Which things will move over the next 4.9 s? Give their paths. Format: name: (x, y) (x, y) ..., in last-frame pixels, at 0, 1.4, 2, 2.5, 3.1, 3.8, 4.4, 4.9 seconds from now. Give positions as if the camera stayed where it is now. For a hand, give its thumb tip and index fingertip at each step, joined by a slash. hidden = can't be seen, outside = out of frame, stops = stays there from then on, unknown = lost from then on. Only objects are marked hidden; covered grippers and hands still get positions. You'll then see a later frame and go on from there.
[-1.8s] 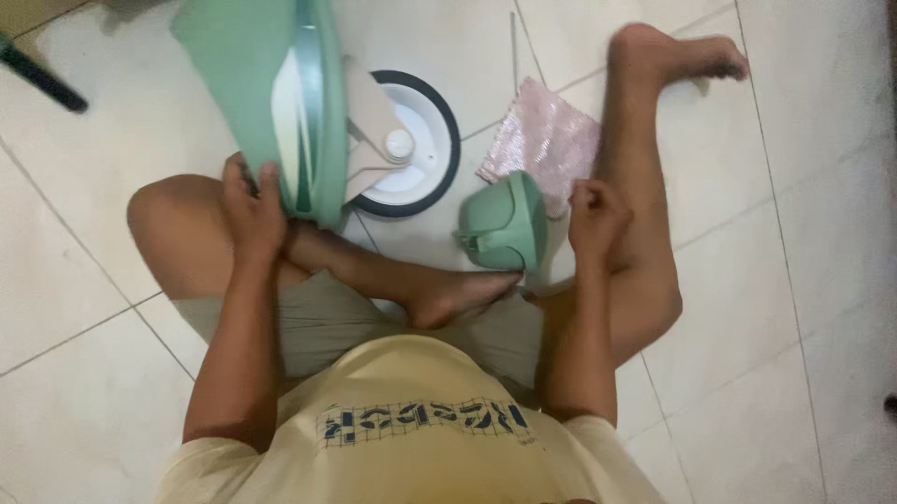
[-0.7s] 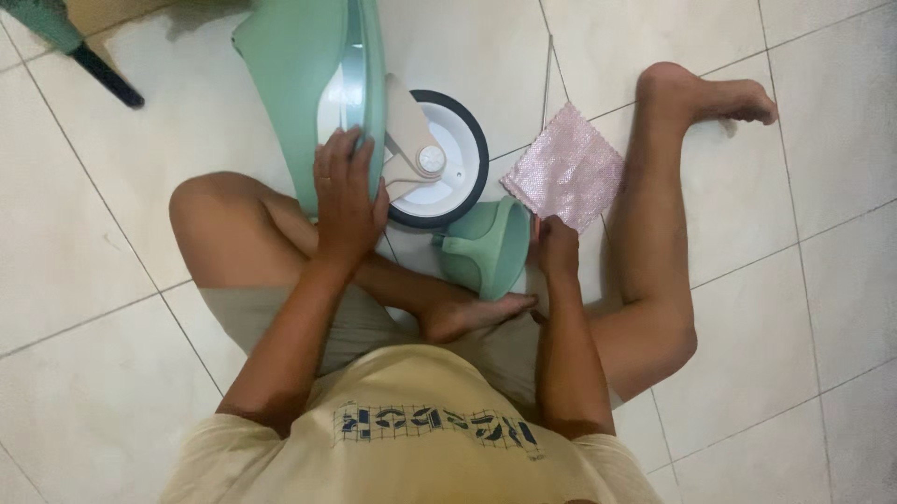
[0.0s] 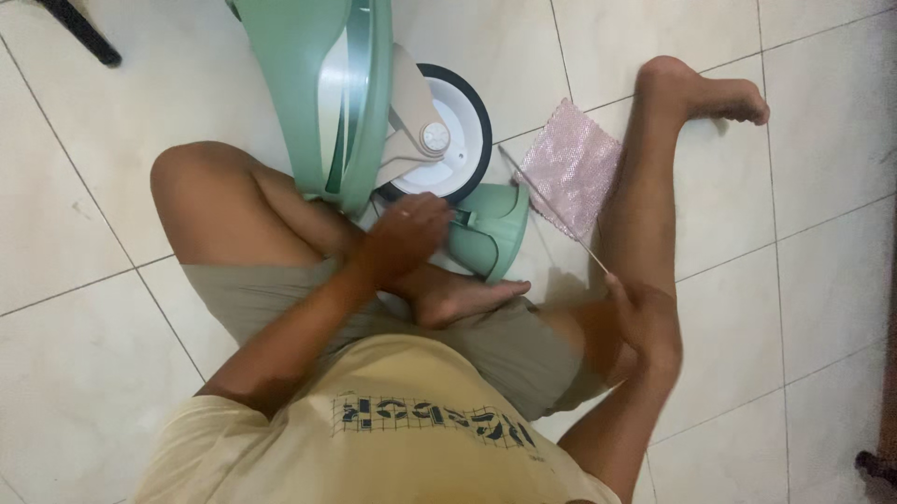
long screwdriver with orange handle: (568, 228) (601, 220) (586, 205) (582, 199) (570, 200) (525, 221) (556, 213) (534, 225)
green toy scooter with white wheel: (336, 87) (342, 97) (346, 94) (343, 94) (344, 94) (347, 35) (351, 53) (356, 49)
left hand: (443, 228)/(453, 194) (458, 219)/(461, 184) (457, 221)/(461, 186) stops
right hand: (612, 274)/(619, 286) (670, 262)/(695, 254) (656, 225)/(713, 282) (662, 221)/(697, 249) (621, 230)/(693, 245) (582, 256)/(588, 267) (581, 244)/(626, 254) (595, 260)/(601, 264)

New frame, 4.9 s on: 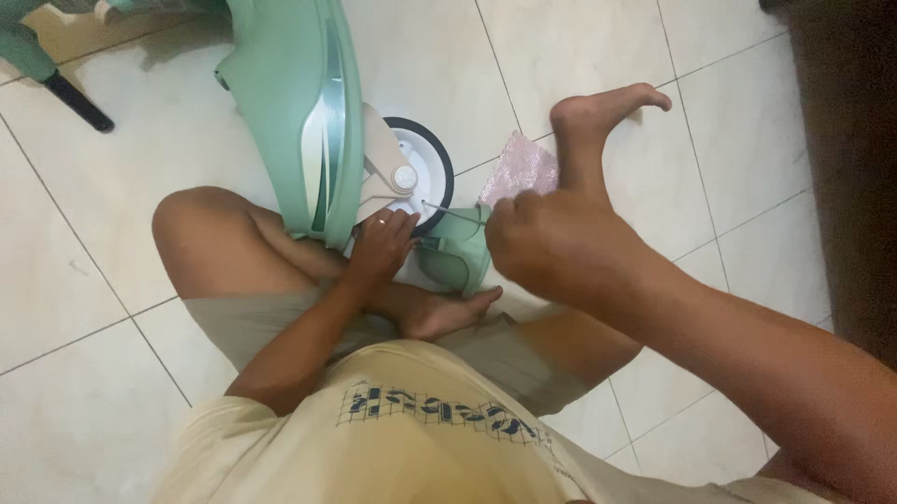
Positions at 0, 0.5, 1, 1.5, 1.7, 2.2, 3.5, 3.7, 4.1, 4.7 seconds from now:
long screwdriver with orange handle: (474, 221) (480, 198) (478, 202) (487, 196) (487, 197) (475, 184) (487, 184) (492, 186) (492, 184) (503, 184)
green toy scooter with white wheel: (308, 109) (306, 110) (305, 117) (301, 116) (299, 115) (303, 117) (308, 128) stops
right hand: (528, 242)/(534, 244) (505, 192)/(535, 194) (507, 215)/(547, 209) (525, 199)/(561, 164) (525, 207)/(567, 209) (536, 195)/(564, 191) (513, 184)/(558, 177) (526, 174)/(569, 197) (530, 184)/(575, 193) (558, 172)/(581, 186)

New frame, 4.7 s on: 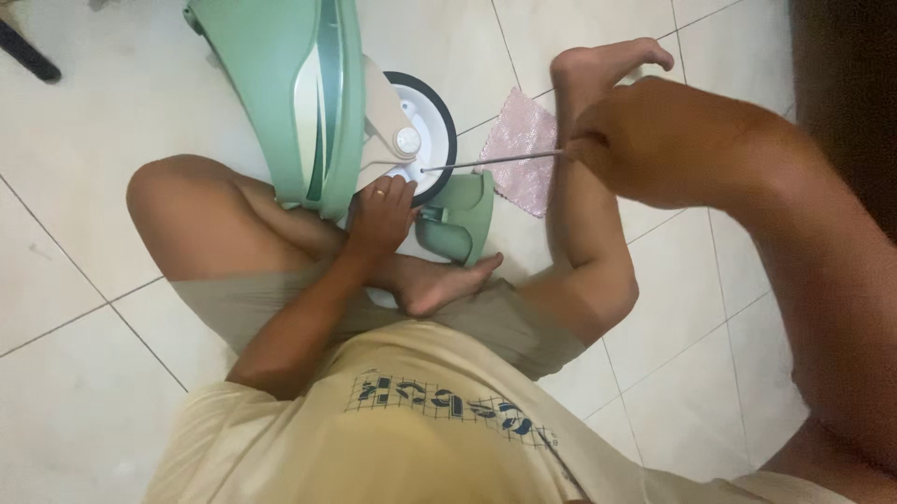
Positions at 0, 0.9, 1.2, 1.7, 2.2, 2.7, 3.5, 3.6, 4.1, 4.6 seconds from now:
long screwdriver with orange handle: (521, 157) (511, 157) (506, 169) (526, 138) (519, 171) (535, 156) (558, 156) (555, 160) (541, 165) (574, 150)
left hand: (417, 213)/(412, 183) (415, 215)/(410, 183) (413, 214)/(410, 183) (414, 216)/(410, 185) (415, 220)/(411, 188) (410, 224)/(409, 192) (408, 224)/(407, 193) (405, 226)/(404, 195) (407, 226)/(403, 195) (431, 227)/(416, 193)
right hand: (583, 144)/(607, 159) (554, 141)/(611, 166) (548, 164)/(597, 159) (578, 89)/(598, 96) (658, 144)/(597, 178) (668, 110)/(625, 164) (720, 131)/(646, 156) (709, 128)/(641, 171) (685, 125)/(628, 160) (707, 113)/(644, 133)

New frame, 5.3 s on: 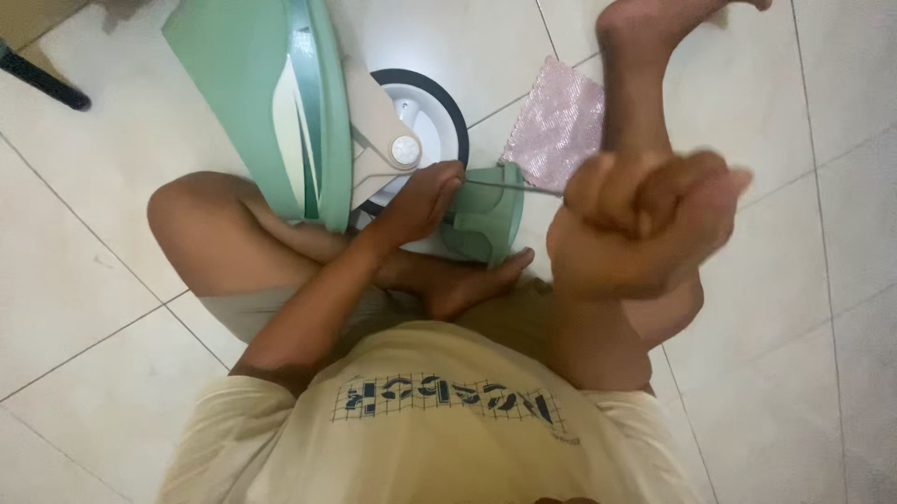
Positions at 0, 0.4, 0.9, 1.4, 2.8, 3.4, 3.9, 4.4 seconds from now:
long screwdriver with orange handle: (533, 189) (509, 189) (516, 156) (504, 178) (516, 179) (484, 190) (472, 180) (471, 177)
green toy scooter with white wheel: (286, 101) (288, 98) (291, 104) (296, 113) (297, 106) (296, 111) (311, 110) (328, 113)
left hand: (458, 178)/(454, 187) (457, 176)/(449, 185) (424, 190)/(428, 173) (408, 219)/(408, 195) (416, 216)/(411, 194) (417, 214)/(409, 191) (417, 208)/(407, 181) (416, 208)/(417, 182)
right hand: (747, 174)/(656, 219) (716, 122)/(635, 187) (692, 94)/(609, 151) (693, 146)/(644, 199) (577, 201)/(635, 183) (551, 211)/(602, 180) (528, 207)/(577, 208) (556, 198)/(551, 185)

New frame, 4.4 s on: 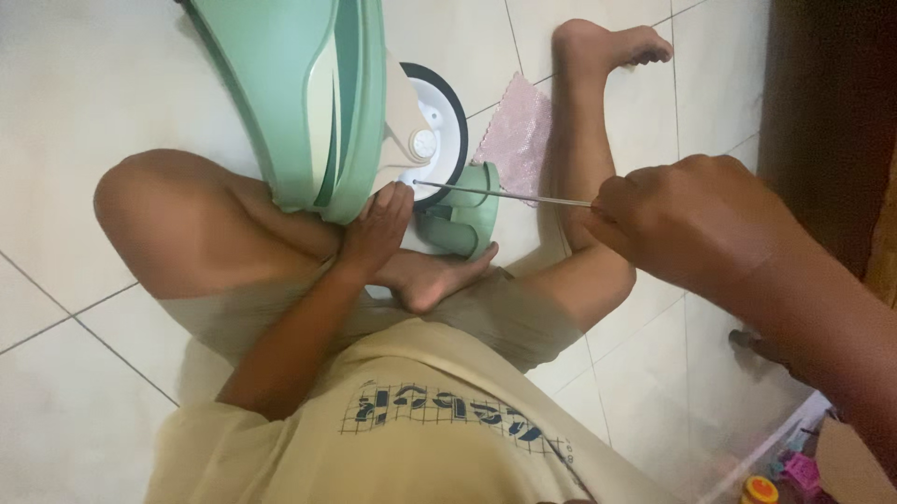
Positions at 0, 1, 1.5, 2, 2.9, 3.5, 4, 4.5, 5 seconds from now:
long screwdriver with orange handle: (533, 197) (534, 195) (530, 204) (532, 205) (537, 194) (530, 198) (523, 199) (539, 207) (545, 210)
right hand: (620, 227)/(611, 214) (594, 188)/(635, 223) (589, 212)/(630, 200) (588, 223)/(605, 245) (591, 215)/(623, 200) (572, 204)/(640, 202) (566, 214)/(595, 222) (572, 234)/(624, 229) (569, 242)/(616, 239)

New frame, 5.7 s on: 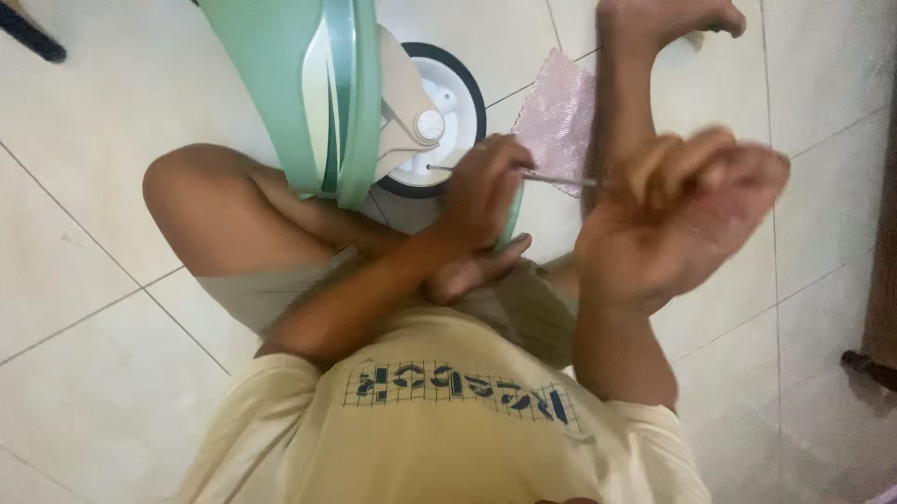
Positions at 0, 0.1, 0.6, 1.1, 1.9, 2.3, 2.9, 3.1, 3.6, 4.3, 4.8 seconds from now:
long screwdriver with orange handle: (549, 178) (549, 186) (532, 209) (545, 186) (532, 188) (540, 168) (561, 174) (542, 178) (547, 163) (545, 178) (533, 187)
left hand: (521, 172)/(526, 167) (540, 179)/(534, 181) (536, 214)/(509, 206) (493, 190)/(489, 171) (456, 179)/(444, 150) (451, 178)/(442, 157) stops
right hand: (745, 185)/(691, 189) (776, 218)/(697, 222) (738, 284)/(665, 297) (803, 197)/(716, 221) (718, 193)/(649, 245) (714, 98)/(654, 165) (754, 133)/(690, 199) (708, 182)/(672, 221) (697, 117)/(631, 129) (723, 173)/(684, 217) (672, 234)/(664, 225)

